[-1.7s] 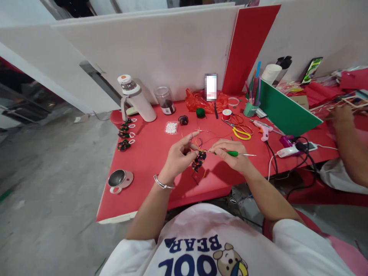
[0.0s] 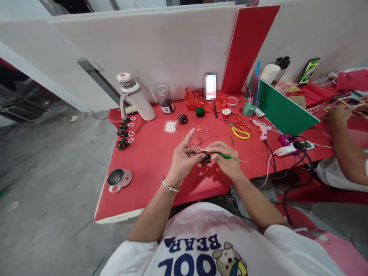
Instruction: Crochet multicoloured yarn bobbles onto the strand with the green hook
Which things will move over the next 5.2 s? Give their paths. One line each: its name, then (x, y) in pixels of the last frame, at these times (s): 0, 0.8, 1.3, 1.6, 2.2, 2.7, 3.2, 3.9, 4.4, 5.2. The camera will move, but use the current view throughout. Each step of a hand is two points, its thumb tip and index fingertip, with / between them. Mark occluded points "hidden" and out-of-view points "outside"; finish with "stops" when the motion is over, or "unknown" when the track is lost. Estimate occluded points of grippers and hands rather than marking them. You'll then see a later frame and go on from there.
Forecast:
green-handled crochet hook: (224, 156) (226, 155) (245, 146) (238, 145) (233, 150) (224, 153) (223, 158) (219, 167) (220, 165) (222, 166)
multicoloured crocheted bobble strand: (205, 159) (205, 176) (223, 164) (217, 159) (213, 164) (206, 170) (200, 170) (201, 171) (200, 170) (197, 167)
right hand: (210, 156)/(206, 152) (208, 162)/(209, 160) (228, 149)/(233, 146) (222, 150)/(226, 146) (218, 153)/(223, 149) (210, 156)/(216, 153) (207, 158)/(208, 155) (207, 161)/(203, 158) (209, 161)/(207, 157) (209, 169)/(207, 162)

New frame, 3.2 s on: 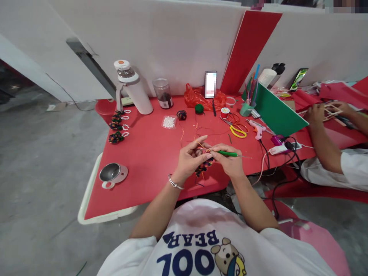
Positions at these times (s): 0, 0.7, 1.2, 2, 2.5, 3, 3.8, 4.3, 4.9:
green-handled crochet hook: (227, 154) (223, 162) (224, 161) (226, 161) (231, 166) (236, 160) (220, 160) (221, 159) (218, 165)
multicoloured crocheted bobble strand: (204, 165) (205, 166) (203, 165) (201, 162) (197, 166) (197, 169) (203, 159) stops
left hand: (213, 154)/(208, 137) (211, 151)/(203, 133) (209, 150)/(203, 133) (207, 155)/(205, 140) (206, 159)/(206, 144) (205, 165)/(211, 151) (209, 156)/(207, 143) (204, 151)/(202, 143) (204, 152)/(202, 141)
right hand: (212, 153)/(212, 151) (211, 156)/(208, 153) (213, 156)/(211, 153) (212, 165)/(212, 157) (216, 170)/(215, 162) (222, 169)/(217, 162) (208, 159)/(205, 155) (211, 156)/(208, 151) (209, 158)/(206, 153)

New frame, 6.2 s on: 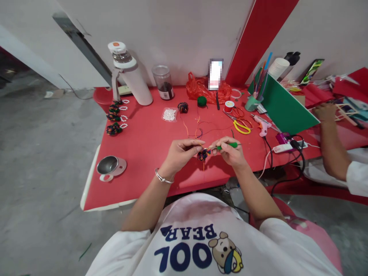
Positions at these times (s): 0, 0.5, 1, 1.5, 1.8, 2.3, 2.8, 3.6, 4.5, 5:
green-handled crochet hook: (227, 146) (228, 147) (229, 152) (219, 168) (225, 162) (231, 152) (225, 151) (223, 164) (227, 154) (220, 163)
left hand: (204, 148)/(204, 143) (203, 148)/(205, 143) (205, 147)/(204, 139) (207, 145)/(203, 137) (204, 150)/(203, 141) (203, 151)/(204, 144) (207, 148)/(206, 141) (212, 146)/(208, 136) (210, 148)/(209, 138) (212, 144)/(204, 129)
right hand: (222, 145)/(218, 146) (221, 145)/(217, 145) (218, 149)/(212, 147) (207, 157)/(203, 153) (208, 158)/(205, 156) (217, 152)/(213, 152) (219, 148)/(214, 147) (213, 155)/(210, 149) (220, 153)/(212, 148) (210, 152)/(208, 148)

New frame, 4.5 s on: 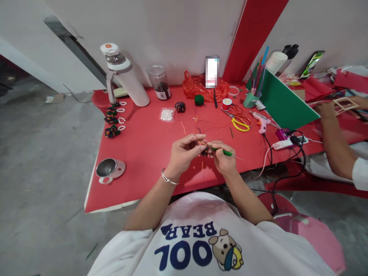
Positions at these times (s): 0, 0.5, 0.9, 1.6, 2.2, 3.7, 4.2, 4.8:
green-handled crochet hook: (224, 153) (217, 162) (224, 152) (222, 155) (228, 158) (222, 159) (228, 159) (233, 151)
multicoloured crocheted bobble strand: (206, 151) (206, 150) (207, 149) (207, 149) (203, 164) (206, 150) (203, 162) (198, 166)
left hand: (206, 147)/(205, 137) (208, 143)/(200, 128) (209, 144)/(201, 127) (210, 144)/(201, 127) (207, 152)/(206, 136) (208, 147)/(202, 130) (205, 153)/(205, 139) (203, 157)/(206, 144)
right hand: (217, 152)/(208, 147) (206, 152)/(204, 147) (213, 147)/(210, 144) (211, 147)/(209, 144) (212, 155)/(212, 151) (208, 152)/(206, 147) (212, 157)/(210, 153) (219, 158)/(213, 154)

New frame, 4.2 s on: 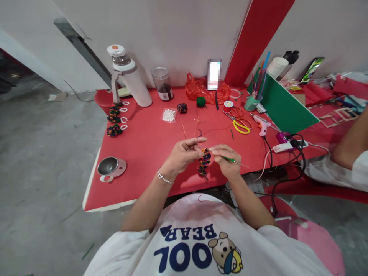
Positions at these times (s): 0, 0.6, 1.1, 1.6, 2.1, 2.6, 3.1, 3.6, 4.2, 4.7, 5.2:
green-handled crochet hook: (229, 160) (234, 153) (224, 149) (229, 143) (232, 143) (227, 160) (226, 165) (235, 151) (225, 161) (224, 162) (232, 157)
multicoloured crocheted bobble strand: (204, 163) (199, 166) (208, 153) (209, 154) (204, 159) (204, 156) (207, 154) (202, 161) (204, 153) (208, 154) (202, 156)
left hand: (207, 154)/(207, 140) (205, 157)/(208, 145) (212, 149)/(209, 136) (208, 153)/(209, 140) (205, 154)/(208, 144) (206, 149)/(206, 140) (210, 149)/(210, 140) (205, 155)/(210, 145) (210, 146)/(209, 131) (213, 145)/(209, 132) (208, 148)/(208, 135)
right hand: (213, 158)/(212, 153) (220, 159)/(215, 155) (217, 148)/(212, 145) (224, 145)/(218, 145) (219, 147)/(216, 148) (210, 158)/(207, 156) (210, 158)/(208, 156) (218, 153)/(214, 154) (214, 157)/(210, 150) (213, 154)/(211, 147) (218, 156)/(214, 150)

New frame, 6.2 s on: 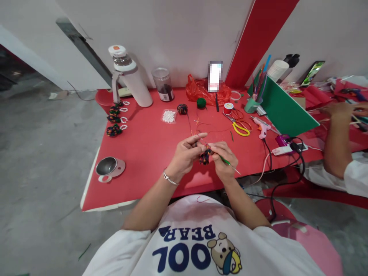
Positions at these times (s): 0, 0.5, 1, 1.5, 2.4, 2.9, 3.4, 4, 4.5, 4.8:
green-handled crochet hook: (223, 159) (232, 161) (228, 157) (224, 165) (231, 152) (226, 161) (226, 155) (224, 165) (234, 165) (237, 158)
multicoloured crocheted bobble strand: (205, 156) (198, 158) (205, 161) (209, 157) (201, 157) (203, 156) (208, 159) (207, 158) (203, 160) (203, 166)
left hand: (208, 147)/(207, 135) (203, 152)/(206, 140) (211, 155)/(213, 143) (213, 151)/(210, 137) (205, 151)/(205, 142) (207, 149)/(206, 141) (210, 152)/(210, 142) (210, 149)/(210, 141) (207, 152)/(208, 142) (208, 155)/(210, 145)
right hand: (212, 156)/(208, 149) (215, 161)/(212, 155) (223, 156)/(216, 153) (214, 155)/(212, 149) (218, 152)/(213, 153) (212, 160)/(208, 155) (220, 151)/(214, 150) (212, 162)/(208, 154) (219, 165)/(215, 158) (226, 158)/(218, 157)

